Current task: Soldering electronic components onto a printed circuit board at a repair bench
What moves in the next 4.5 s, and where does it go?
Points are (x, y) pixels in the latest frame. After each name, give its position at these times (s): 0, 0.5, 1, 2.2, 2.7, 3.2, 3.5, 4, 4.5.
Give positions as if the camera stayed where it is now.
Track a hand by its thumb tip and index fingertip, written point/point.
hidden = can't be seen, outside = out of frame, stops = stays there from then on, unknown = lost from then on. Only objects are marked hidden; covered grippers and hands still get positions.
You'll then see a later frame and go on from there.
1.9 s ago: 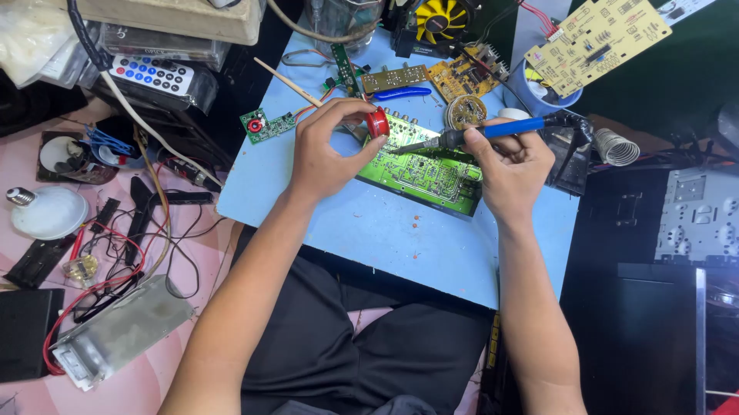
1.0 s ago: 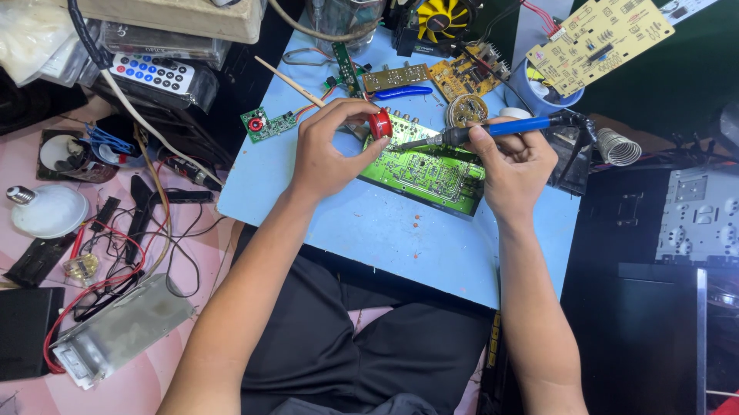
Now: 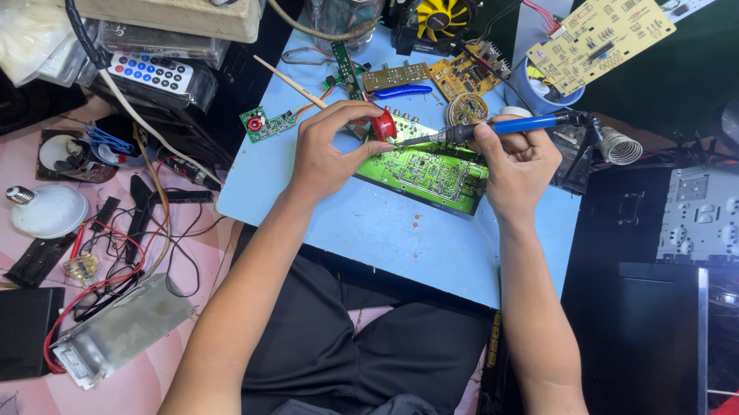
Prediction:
blue-handled soldering iron: (491, 129) (486, 130) (484, 135) (511, 124) (516, 123) stops
red solder wire spool: (383, 124) (374, 114) (373, 115) (366, 112) (365, 118) (365, 123) (358, 127) (367, 106) (368, 102)
left hand: (392, 143)/(380, 115) (384, 132)/(367, 104) (384, 130)/(369, 103) (371, 128)/(371, 101) (368, 118)/(373, 110) (358, 109)/(361, 108) (356, 106)/(359, 111) (368, 119)/(371, 92) (371, 122)/(382, 116)
right hand: (480, 124)/(495, 119) (471, 129)/(487, 121) (469, 131)/(488, 121) (518, 109)/(527, 108) (522, 107)/(531, 106) (522, 107)/(531, 106) (520, 107)/(529, 106) (529, 107)/(535, 107) (527, 106)/(535, 105)

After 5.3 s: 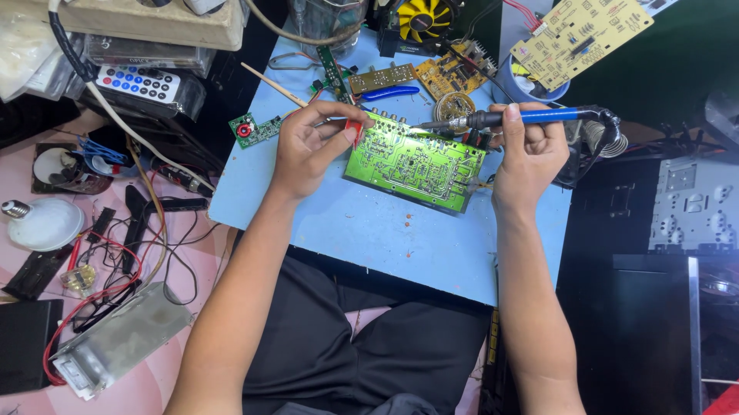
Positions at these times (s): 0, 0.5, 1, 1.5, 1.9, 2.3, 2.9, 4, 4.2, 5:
red solder wire spool: (353, 130) (352, 122) (350, 126) (349, 125) (345, 130) (345, 123) (348, 122) (349, 118) (346, 117) (341, 120)
left hand: (358, 130)/(356, 114) (353, 133)/(358, 101) (356, 133)/(355, 109) (355, 134)/(358, 110) (354, 136)/(351, 130) (353, 135)/(355, 106) (355, 130)/(357, 105) (343, 124)/(353, 96) (336, 119)/(351, 95) (332, 119)/(347, 96)

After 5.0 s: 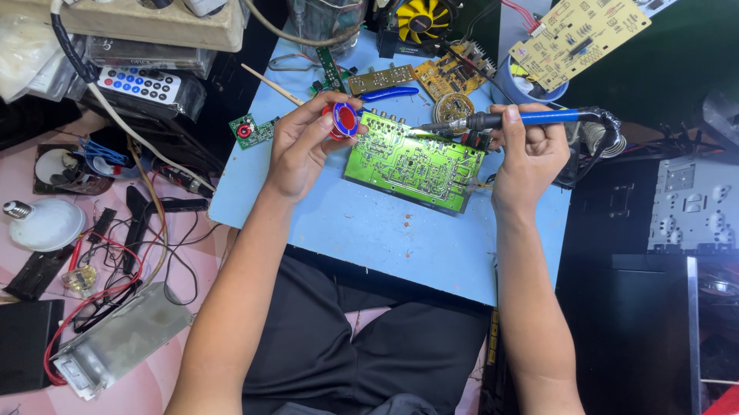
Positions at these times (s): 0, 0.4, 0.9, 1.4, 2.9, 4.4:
left hand: (332, 119)/(346, 96) (334, 117)/(348, 98) (350, 137)/(348, 91) (359, 138)/(356, 92) (346, 135)/(348, 105) (340, 126)/(352, 117)

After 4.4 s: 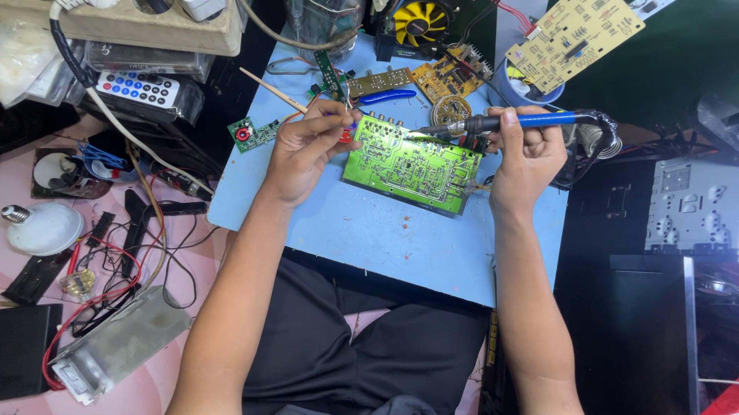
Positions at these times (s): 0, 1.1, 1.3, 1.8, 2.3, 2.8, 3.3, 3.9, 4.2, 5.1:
blue-handled soldering iron: (501, 122) (501, 121) (502, 121) (502, 122) (503, 122) (503, 122) (501, 122) (502, 123) (502, 122) (520, 137)
red solder wire spool: (345, 135) (330, 130) (328, 130) (328, 127) (333, 128) (323, 135) (316, 148) (309, 142) (310, 145) (406, 129)
left hand: (338, 129)/(350, 120) (318, 109)/(328, 83) (318, 111)/(321, 73) (318, 105)/(335, 107) (328, 110)/(347, 108) (316, 109)/(343, 131) (312, 104)/(326, 81) (320, 108)/(331, 117) (323, 108)/(327, 129) (439, 134)/(439, 98)
right hand: (509, 110)/(517, 107) (508, 109)/(517, 108) (509, 111)/(515, 114) (510, 108)/(518, 107) (510, 108)/(518, 108) (510, 109)/(518, 109) (510, 108)/(518, 108) (509, 109)/(517, 108) (510, 109)/(518, 107) (517, 131)/(525, 135)

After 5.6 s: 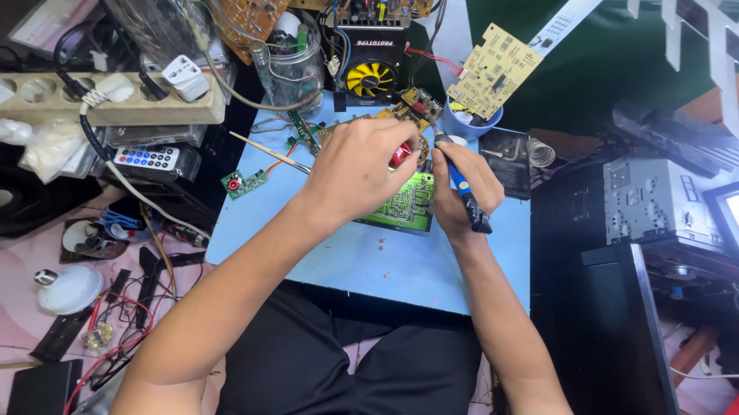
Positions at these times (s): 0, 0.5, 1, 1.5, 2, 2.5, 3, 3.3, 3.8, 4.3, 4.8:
blue-handled soldering iron: (453, 171) (453, 173) (447, 172) (440, 173) (456, 143) (473, 140) (475, 133) (474, 133) (460, 140) stops
red solder wire spool: (400, 154) (378, 143) (363, 111) (356, 102) (326, 122) (317, 129) (325, 140) (331, 143) (339, 148) (342, 147) (350, 150)
left hand: (412, 150)/(413, 151) (403, 134)/(408, 143) (400, 116)/(387, 105) (370, 104)/(373, 99) (337, 123)/(331, 110) (318, 133)/(317, 110) (331, 143)/(332, 126) (340, 153)/(334, 127) (349, 158)/(337, 137) (348, 156)/(337, 136) (357, 159)/(346, 137)
right hand: (435, 146)/(441, 143) (433, 155)/(433, 156) (433, 158)/(428, 161) (423, 159)/(422, 158) (448, 141)/(459, 140) (473, 136)/(484, 129) (475, 132)/(485, 123) (473, 131)/(483, 122) (456, 133)/(461, 129) (459, 135)/(471, 125) (455, 138)/(470, 126)

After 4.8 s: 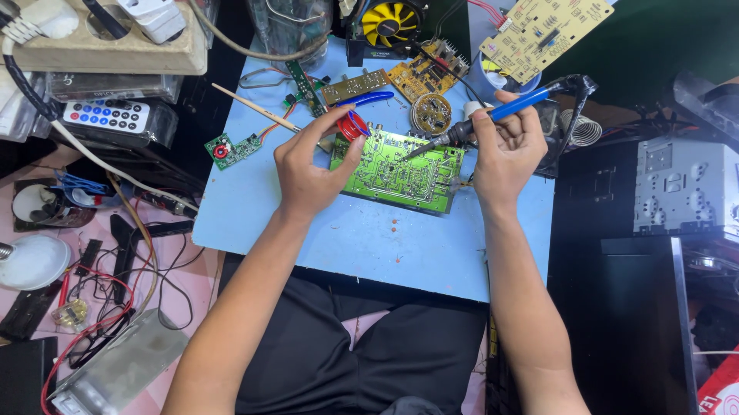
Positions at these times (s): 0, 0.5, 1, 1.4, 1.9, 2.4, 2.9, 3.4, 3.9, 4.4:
red solder wire spool: (352, 127) (362, 129) (366, 132) (367, 132) (367, 132) (367, 131) (360, 128) stops
left hand: (361, 138)/(347, 109) (369, 141)/(358, 115) (375, 144)/(364, 115) (376, 144)/(365, 115) (376, 145)/(366, 115) (376, 144)/(365, 115) (369, 141)/(357, 112) stops

